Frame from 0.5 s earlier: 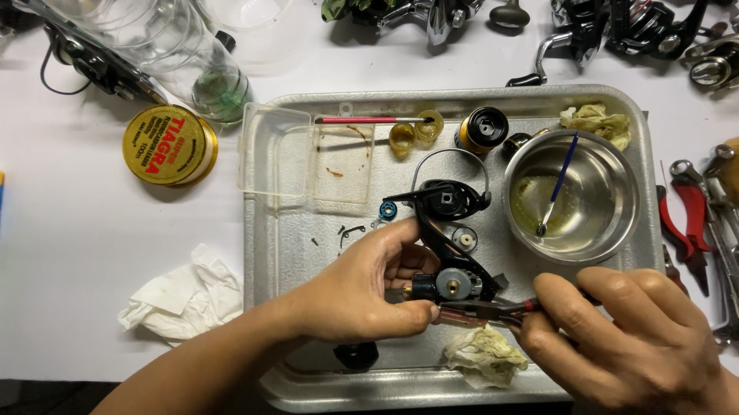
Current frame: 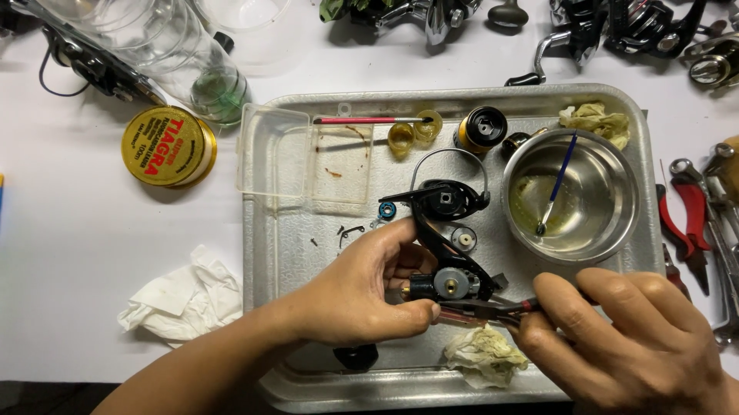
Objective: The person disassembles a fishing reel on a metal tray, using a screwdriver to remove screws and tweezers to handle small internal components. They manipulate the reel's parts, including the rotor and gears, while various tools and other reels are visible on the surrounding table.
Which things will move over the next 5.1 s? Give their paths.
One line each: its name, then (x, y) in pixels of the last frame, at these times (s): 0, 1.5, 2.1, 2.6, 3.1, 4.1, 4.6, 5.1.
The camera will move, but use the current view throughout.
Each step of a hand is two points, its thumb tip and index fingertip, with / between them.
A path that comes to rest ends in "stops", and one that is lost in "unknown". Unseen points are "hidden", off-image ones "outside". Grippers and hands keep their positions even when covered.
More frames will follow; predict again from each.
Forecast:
black fishing reel body: (450, 274) (454, 271) (456, 275) (454, 274) (452, 274) (453, 273) (447, 269) (430, 256)
needle-nose pliers with dark red-black handles: (514, 311) (516, 312) (511, 309) (508, 308) (502, 307) (499, 306) (526, 313) outside
left hand: (436, 308)/(455, 255) (436, 288)/(454, 259) (442, 292)/(451, 268) (442, 289)/(447, 269) (441, 289)/(448, 268) (441, 287)/(448, 267) (432, 297)/(451, 257) (423, 284)/(443, 242)
right hand: (536, 294)/(548, 325) (521, 308)/(550, 331) (519, 318)/(549, 316) (522, 315)/(554, 319) (517, 306)/(555, 323) (508, 312)/(547, 321) (538, 319)/(569, 316) outside

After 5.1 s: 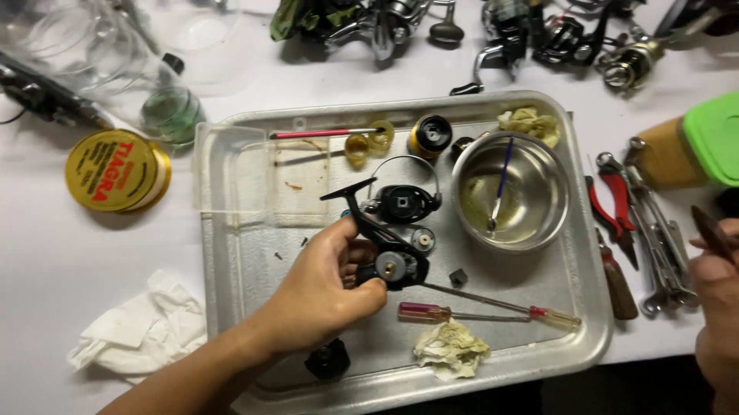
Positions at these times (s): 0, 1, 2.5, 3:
black fishing reel body: (390, 256) (402, 234) (432, 255) (452, 234)
needle-nose pliers with dark red-black handles: (714, 234) (646, 245) stops
left hand: (386, 282)/(402, 241) (387, 256)/(401, 224) (402, 273)/(411, 222) (404, 317)/(426, 225)
right hand: (706, 255)/(700, 237) (533, 288)/(541, 269) (430, 285)/(425, 243) (451, 275)/(449, 224)

